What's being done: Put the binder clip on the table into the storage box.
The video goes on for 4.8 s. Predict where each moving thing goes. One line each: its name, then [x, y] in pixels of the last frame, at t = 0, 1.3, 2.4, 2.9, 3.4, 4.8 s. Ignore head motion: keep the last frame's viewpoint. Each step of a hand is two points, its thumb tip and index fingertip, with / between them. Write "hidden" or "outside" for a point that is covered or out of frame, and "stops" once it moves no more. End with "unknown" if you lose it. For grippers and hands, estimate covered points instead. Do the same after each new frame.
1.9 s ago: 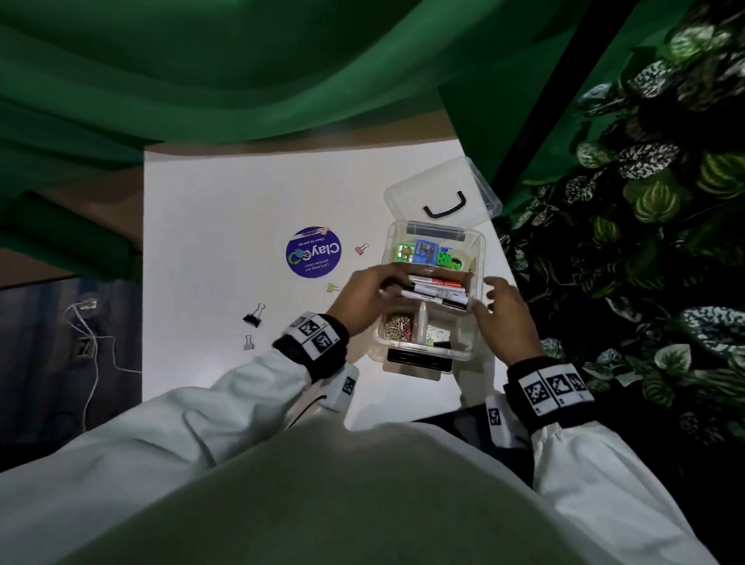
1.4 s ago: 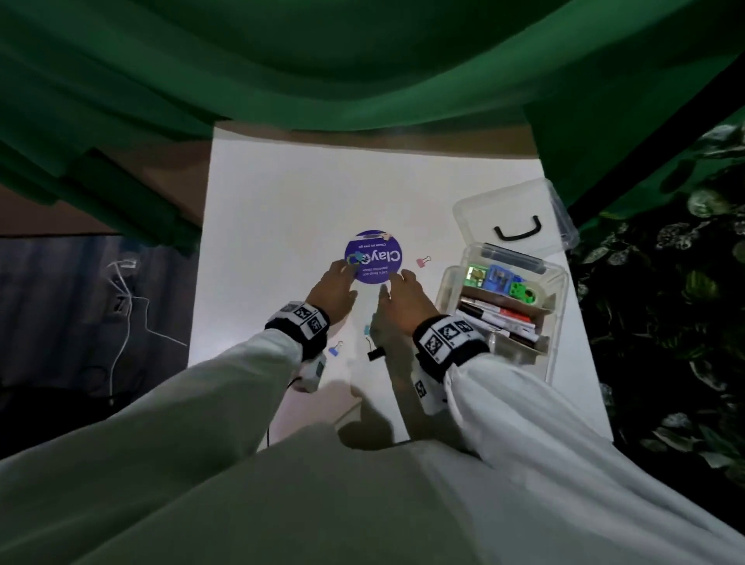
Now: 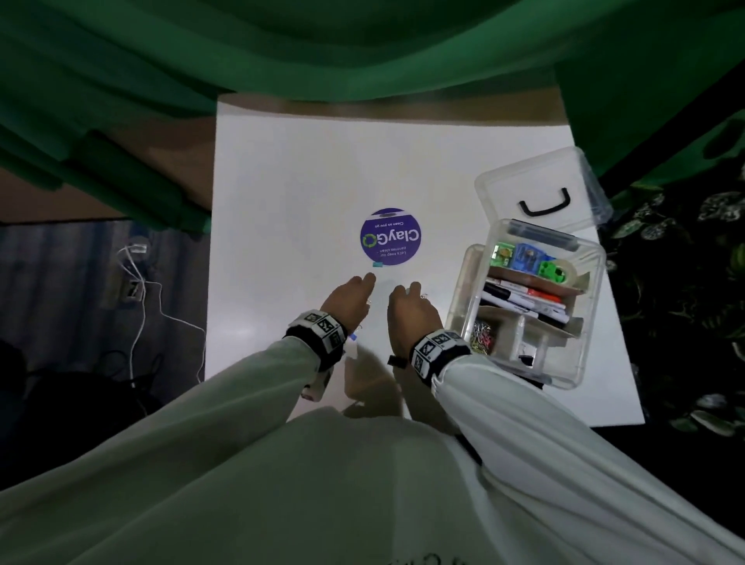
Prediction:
large black binder clip: [350, 322] [350, 322] [396, 367] hidden hidden hidden
small blue binder clip: [354, 335] [354, 335] [382, 349] [391, 352] [397, 337] hidden
small blue binder clip: [344, 355] [344, 355] [363, 341] [362, 336] [349, 322] hidden
left hand: [363, 304]/[367, 289] [521, 331]/[524, 310] [358, 351]/[360, 334] [358, 345]/[360, 330] [346, 332]/[352, 321] [508, 305]/[516, 298]
right hand: [397, 355]/[401, 315] [554, 322]/[542, 309] [389, 385]/[390, 338] [401, 356]/[394, 338] [402, 349]/[403, 328] [578, 330]/[592, 307]

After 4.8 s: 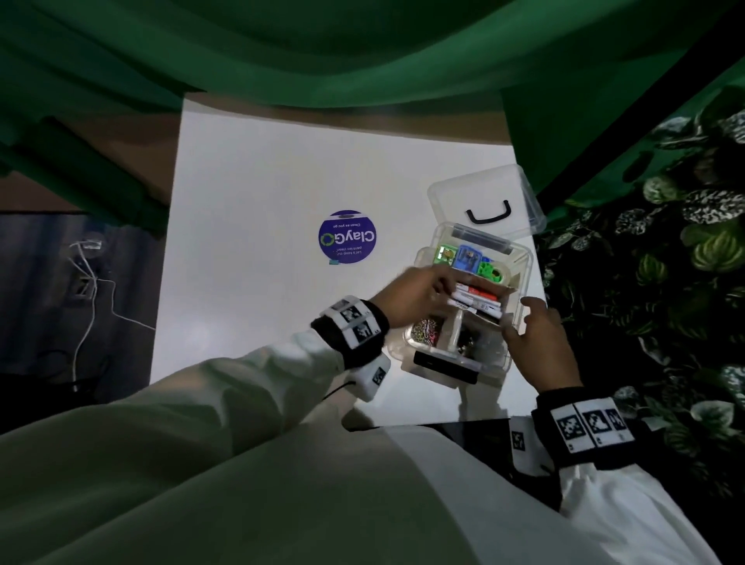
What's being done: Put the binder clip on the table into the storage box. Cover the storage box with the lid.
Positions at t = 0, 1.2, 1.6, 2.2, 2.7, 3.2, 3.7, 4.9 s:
clear plastic storage box: [463, 305] [463, 305] [463, 306] [387, 288] [382, 289] [389, 288] [385, 287] [355, 288]
clear lid with black handle: [485, 205] [485, 205] [489, 205] [487, 208] [534, 132] [390, 271] [389, 270] [354, 281]
left hand: [444, 297]/[451, 290] [492, 330]/[495, 328] [438, 274]/[423, 260] [349, 264]/[344, 248] [345, 255]/[337, 241] [356, 271]/[346, 245] [348, 262]/[339, 252] [304, 255]/[286, 290]
right hand: [506, 322]/[519, 302] [533, 304]/[525, 300] [527, 234]/[540, 229] [530, 226]/[530, 227] [624, 112]/[635, 95] [443, 226]/[446, 212] [443, 230]/[443, 226] [422, 296]/[442, 294]

